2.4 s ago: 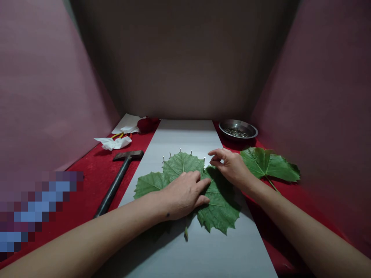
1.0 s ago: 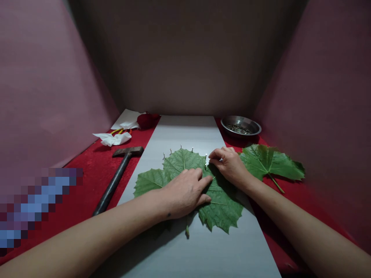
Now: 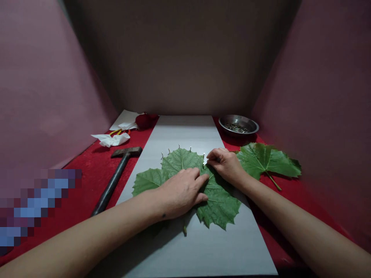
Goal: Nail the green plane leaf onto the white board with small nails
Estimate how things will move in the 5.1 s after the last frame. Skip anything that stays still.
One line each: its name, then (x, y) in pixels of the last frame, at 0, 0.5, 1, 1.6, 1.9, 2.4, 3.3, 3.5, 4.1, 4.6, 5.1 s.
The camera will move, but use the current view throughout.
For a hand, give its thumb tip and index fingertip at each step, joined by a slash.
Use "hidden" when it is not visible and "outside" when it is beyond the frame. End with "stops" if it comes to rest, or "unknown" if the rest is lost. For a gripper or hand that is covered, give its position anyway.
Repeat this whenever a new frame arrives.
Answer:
hammer with dark handle: (115, 177) (115, 177) (115, 177) (115, 177) (115, 177) (115, 177) (115, 177) (115, 177) (74, 196) (180, 172) (209, 179)
left hand: (206, 197)/(210, 180) (207, 198)/(209, 182) (207, 197)/(209, 182) (207, 198)/(209, 182) (207, 197)/(208, 182) (206, 197)/(208, 182) (137, 176)/(140, 162) (114, 182)/(111, 170) (112, 175)/(112, 178) (172, 186)/(171, 156) (183, 191)/(197, 161)

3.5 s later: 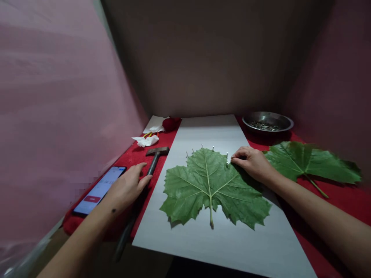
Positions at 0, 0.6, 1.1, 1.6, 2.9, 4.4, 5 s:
hammer with dark handle: (148, 178) (131, 179) (196, 164) (215, 171) (213, 163) (212, 160) (166, 169)
left hand: (151, 174)/(148, 164) (150, 168)/(150, 170) (199, 179)/(196, 152) (210, 184)/(222, 158) (211, 180)/(219, 153) (212, 183)/(217, 151) unknown

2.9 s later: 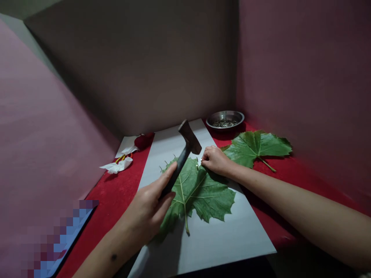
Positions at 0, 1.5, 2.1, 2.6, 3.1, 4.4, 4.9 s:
hammer with dark handle: (174, 175) (171, 172) (131, 195) (110, 207) hidden (127, 207) (127, 207)
right hand: (203, 161)/(203, 164) (203, 161)/(203, 164) (207, 161)/(202, 161) (206, 146)/(205, 148) (218, 136)/(217, 138) (213, 144)/(215, 148) (213, 141)/(214, 144)

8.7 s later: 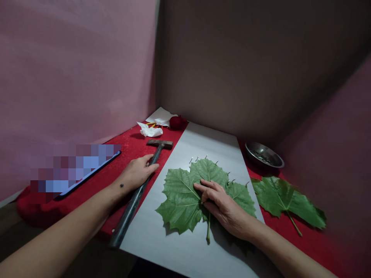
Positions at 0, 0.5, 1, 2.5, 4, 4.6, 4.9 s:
left hand: (158, 164)/(156, 158) (158, 164)/(157, 158) (157, 164)/(157, 159) (189, 181)/(198, 178) (193, 188)/(198, 175) (195, 199)/(203, 182) (195, 200)/(202, 182)
right hand: (206, 202)/(205, 208) (207, 199)/(206, 204) (205, 185)/(206, 191) (205, 186)/(205, 191) (206, 177)/(203, 179) (207, 189)/(201, 191) (207, 189)/(202, 192)

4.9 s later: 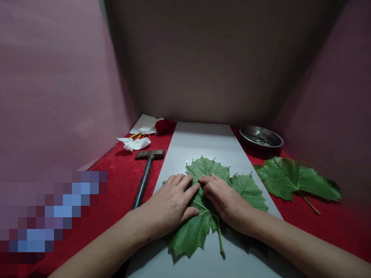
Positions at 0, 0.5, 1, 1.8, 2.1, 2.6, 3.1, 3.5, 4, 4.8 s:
small metal nail: hidden hidden (196, 167) (187, 170) (186, 170) (188, 169) (188, 169) (191, 167) (187, 173) (185, 175)
left hand: (198, 212)/(201, 187) (201, 222)/(199, 195) (201, 225)/(195, 199) (201, 223)/(195, 195) (201, 222)/(195, 194) (201, 222)/(194, 194) (201, 224)/(194, 196) (201, 224)/(194, 195) (202, 222)/(195, 196) (201, 225)/(194, 198)
right hand: (208, 194)/(204, 199) (210, 193)/(207, 198) (196, 169)/(197, 172) (190, 169)/(190, 168) (191, 169)/(189, 169) (191, 168)/(189, 166) (192, 168)/(188, 166) (193, 168)/(189, 161) (189, 174)/(186, 164) (190, 176)/(185, 166)

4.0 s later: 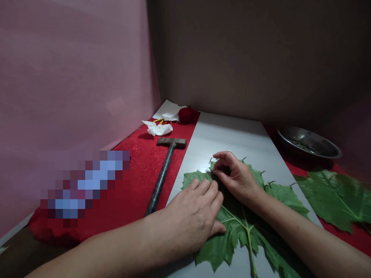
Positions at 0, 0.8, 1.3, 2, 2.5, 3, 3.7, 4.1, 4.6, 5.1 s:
right hand: (217, 170)/(214, 159) (217, 173)/(213, 161) (218, 172)/(213, 161) (217, 170)/(215, 169) (215, 168)/(215, 157) (213, 171)/(214, 165) (215, 168)/(213, 170) (214, 169)/(213, 172) stops

